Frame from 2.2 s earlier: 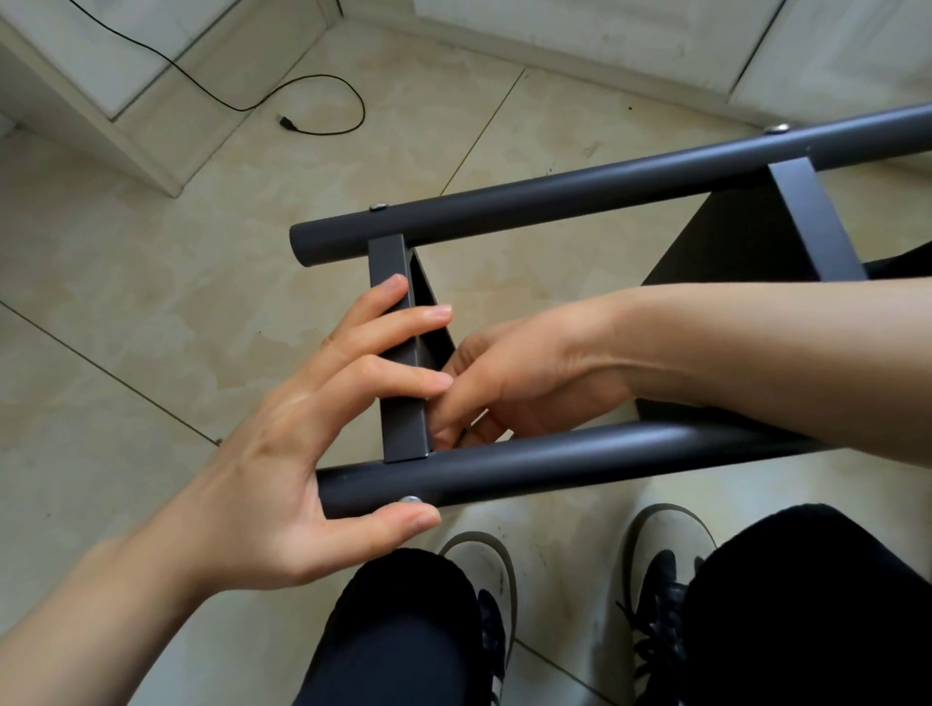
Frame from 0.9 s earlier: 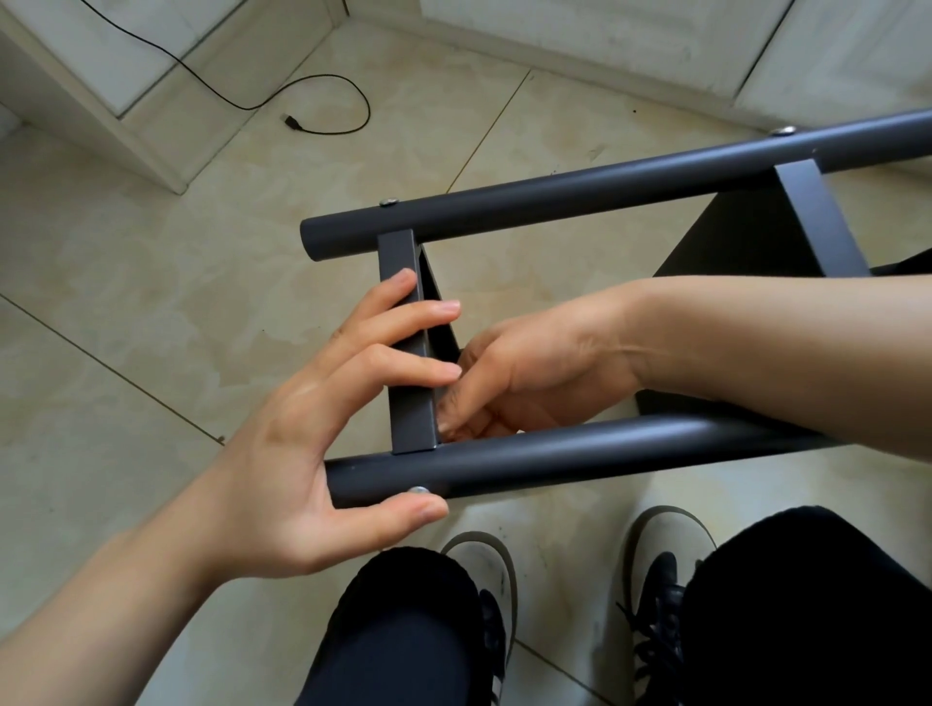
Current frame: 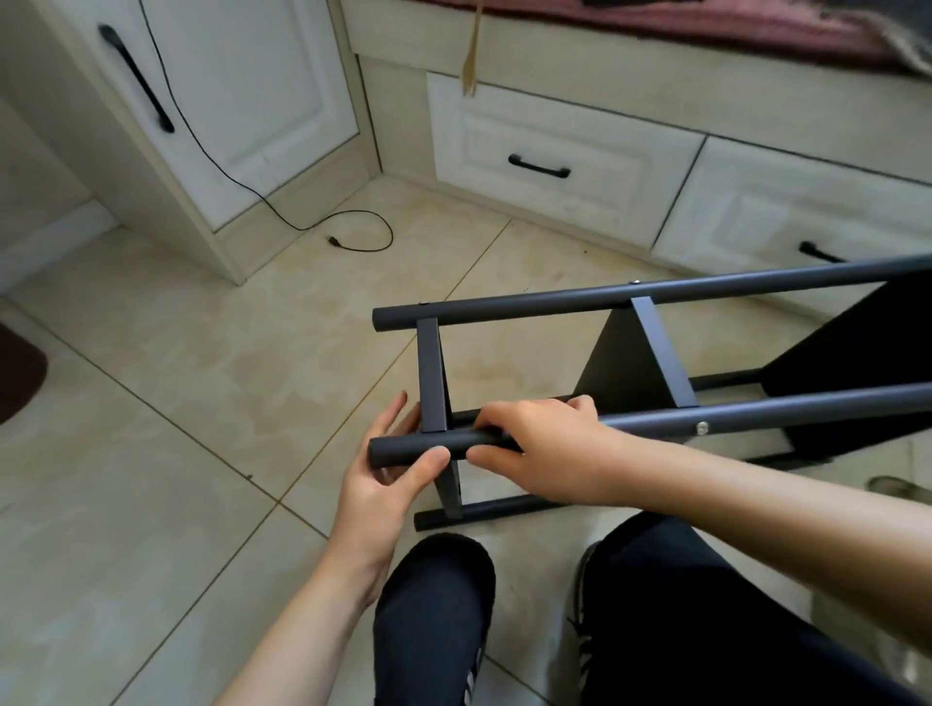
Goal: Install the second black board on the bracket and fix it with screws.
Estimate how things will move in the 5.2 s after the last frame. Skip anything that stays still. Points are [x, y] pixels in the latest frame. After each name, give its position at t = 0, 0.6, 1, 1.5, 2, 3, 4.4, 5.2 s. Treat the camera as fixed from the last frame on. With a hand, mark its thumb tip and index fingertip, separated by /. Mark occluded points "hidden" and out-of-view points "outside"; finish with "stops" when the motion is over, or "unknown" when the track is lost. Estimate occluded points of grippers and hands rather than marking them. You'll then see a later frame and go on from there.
black three-tier shelf rack: [641, 376] [655, 352] [751, 349] [875, 309] [913, 369] outside outside outside
left hand: [459, 458]/[409, 389] [453, 410]/[435, 360] [538, 140]/[480, 60] unknown
right hand: [460, 444]/[473, 443] [477, 396]/[477, 399] [559, 233]/[554, 227] outside outside outside outside outside

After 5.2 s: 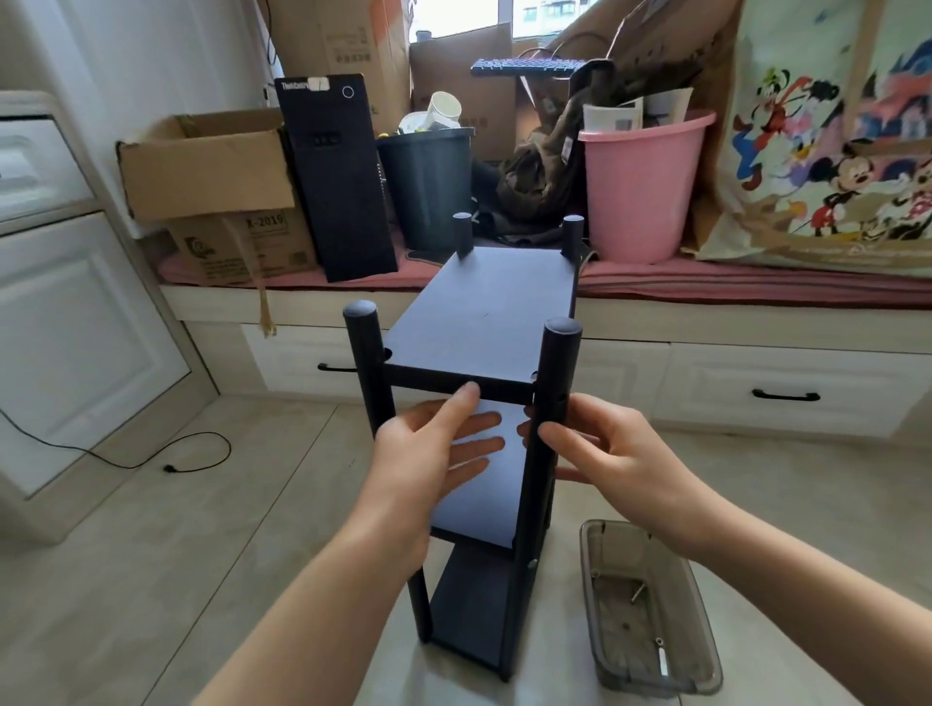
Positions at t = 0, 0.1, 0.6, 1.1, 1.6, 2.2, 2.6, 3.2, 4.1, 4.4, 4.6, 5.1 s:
black three-tier shelf rack: [481, 473] [481, 475] [487, 471] [490, 471] [516, 470] [532, 457] [544, 441] [548, 441] [541, 447] [528, 463] [518, 473] [508, 473]
silver screw: [638, 591] [638, 591] [638, 591] [638, 591] [638, 591] [638, 591] [638, 591] hidden hidden hidden hidden [570, 418]
left hand: [473, 387]/[482, 402] [471, 374]/[485, 380] [509, 371]/[517, 372] [535, 389]/[516, 377] [549, 416]/[503, 381] [542, 413]/[493, 376] [548, 413]/[500, 382] [548, 421]/[505, 394] [561, 419]/[519, 380] [563, 416]/[531, 368] [556, 416]/[528, 369] [562, 415]/[554, 389]
right hand: [543, 425]/[525, 409] [544, 422]/[523, 407] [546, 419]/[517, 410] [528, 425]/[525, 431] [599, 517]/[585, 508] [645, 632]/[648, 632] [627, 622]/[627, 601] [617, 603]/[616, 605] [630, 612]/[616, 604] [594, 555]/[590, 555] [579, 550]/[585, 552] [593, 457]/[589, 441]

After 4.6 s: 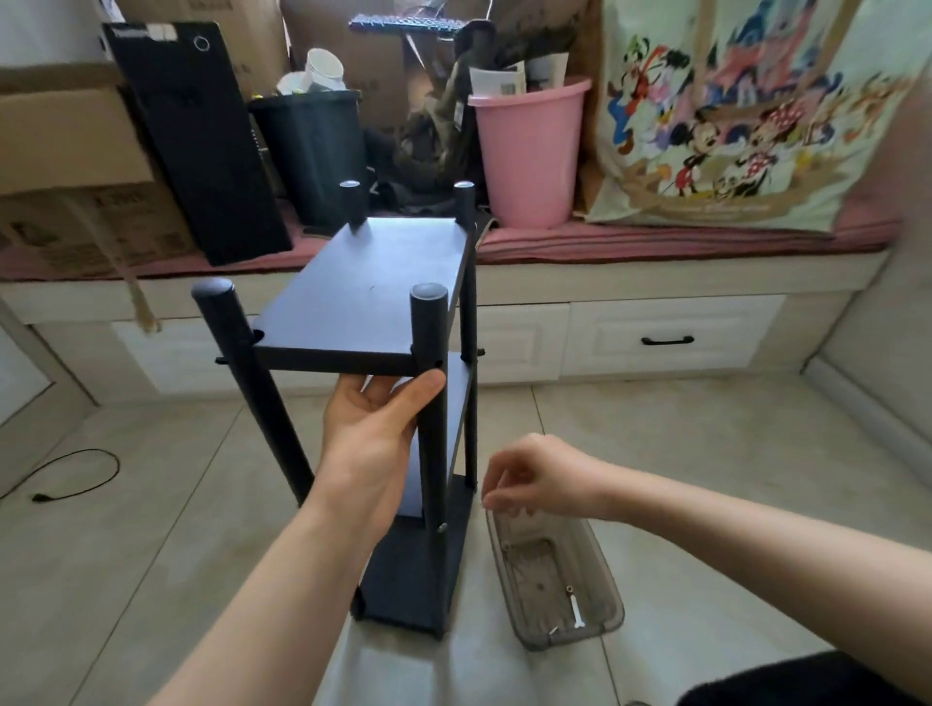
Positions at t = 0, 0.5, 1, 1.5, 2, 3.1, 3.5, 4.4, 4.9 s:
black three-tier shelf rack: [408, 437] [398, 438] [383, 445] [379, 449] stops
left hand: [436, 376]/[411, 334] [442, 375]/[439, 352] [440, 380]/[433, 352] [440, 378]/[434, 350] [431, 366]/[444, 356] stops
right hand: [484, 501]/[489, 501] [470, 410]/[463, 395] [470, 401]/[461, 387] [454, 384]/[449, 374] [446, 381]/[460, 381] [456, 383]/[466, 380] [454, 376]/[466, 374] [446, 376]/[467, 377] [461, 381]/[469, 376]

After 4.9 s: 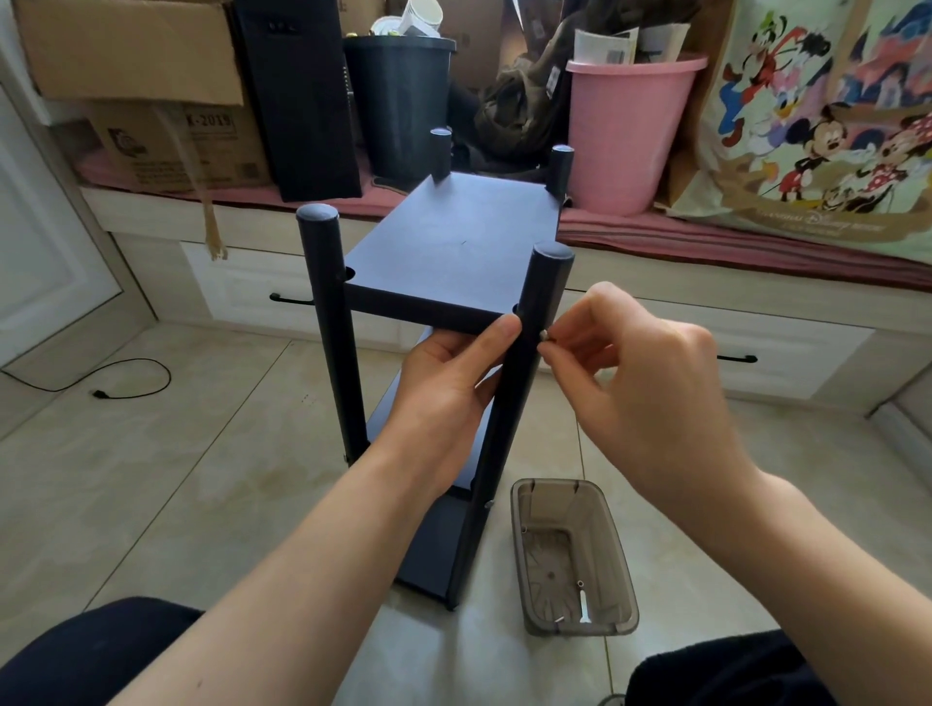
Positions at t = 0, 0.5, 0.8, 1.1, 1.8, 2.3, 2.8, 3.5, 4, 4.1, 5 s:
right hand: [546, 345]/[558, 340] [543, 341]/[564, 341] [546, 348]/[553, 333] [540, 344]/[556, 340] [529, 347]/[537, 226] [533, 353]/[539, 219] [531, 343]/[556, 210] [523, 350]/[560, 242] [532, 348]/[560, 243] [533, 348]/[561, 242] [524, 340]/[505, 282]

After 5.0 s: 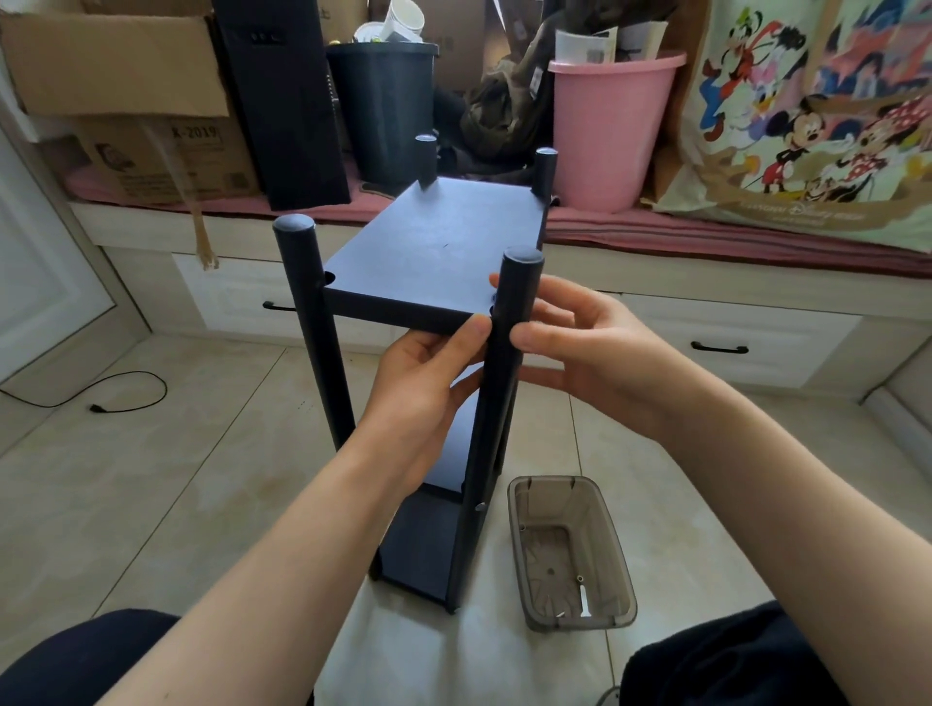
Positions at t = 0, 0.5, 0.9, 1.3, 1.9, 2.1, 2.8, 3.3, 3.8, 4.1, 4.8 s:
black three-tier shelf rack: [434, 410] [439, 409] [436, 407] [441, 405] [475, 404] [479, 395] [505, 377] [512, 377] [509, 389] [483, 410] [286, 434]
silver screw: [519, 339] [516, 339] [484, 327] [478, 329] [491, 336] [491, 335] [507, 337] [507, 337] [523, 333] hidden hidden
left hand: [484, 321]/[501, 314] [508, 339]/[457, 296] [469, 327]/[404, 308] [470, 327]/[453, 273] [482, 335]/[464, 297] [483, 335]/[466, 296] [499, 338]/[485, 303] [498, 338]/[481, 303] [514, 331]/[495, 294] [522, 336]/[512, 297] [118, 308]/[100, 298]
right hand: [505, 340]/[485, 284] [535, 267]/[494, 248] [483, 263]/[451, 274] [475, 263]/[450, 284] [549, 467]/[551, 490] [562, 537]/[562, 553] [578, 566]/[569, 566] [578, 555]/[567, 551] [580, 527]/[579, 534] [565, 449]/[562, 452] [351, 408]/[342, 406]

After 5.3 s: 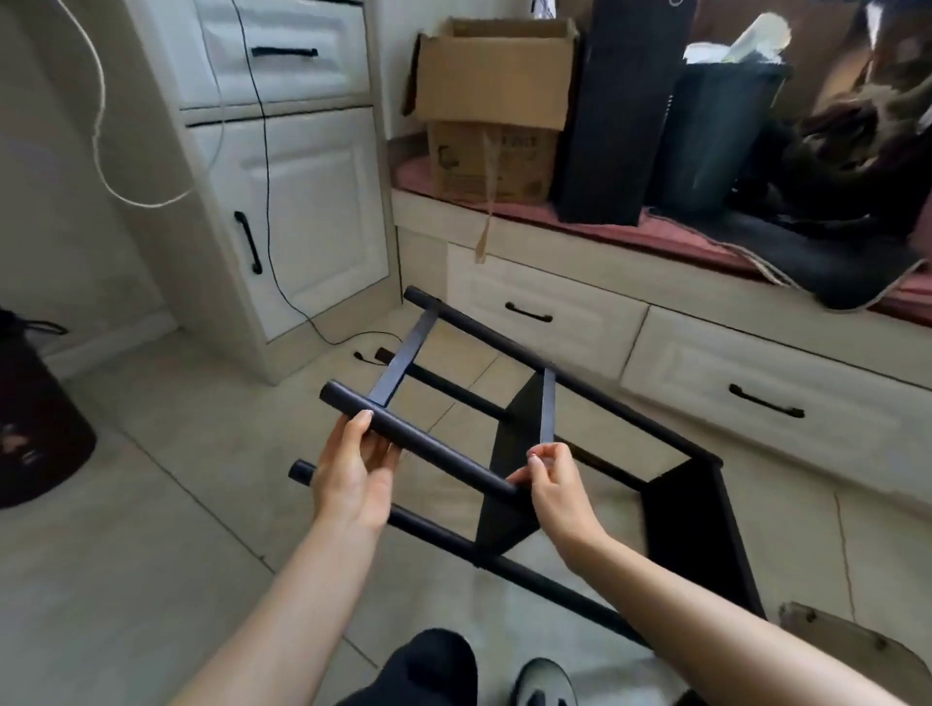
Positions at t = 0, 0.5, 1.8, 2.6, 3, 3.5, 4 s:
black three-tier shelf rack: [517, 463] [506, 478] [488, 496] [502, 498] [500, 494] stops
silver screw: hidden [362, 496] [352, 584] [349, 597] [356, 591] stops
small metal nut: hidden hidden [407, 544] [406, 558] [408, 556] [406, 567] [384, 566]
left hand: [371, 415]/[370, 405] [363, 495]/[364, 491] [349, 577]/[327, 558] [352, 593]/[357, 546] [353, 597]/[383, 505] [349, 598]/[382, 522] [349, 599]/[380, 528]
right hand: [535, 454]/[527, 455] [516, 477]/[508, 481] [411, 539]/[405, 542] [405, 555]/[405, 557] [408, 555]/[409, 557] [410, 560]/[404, 564] [386, 570]/[386, 568]

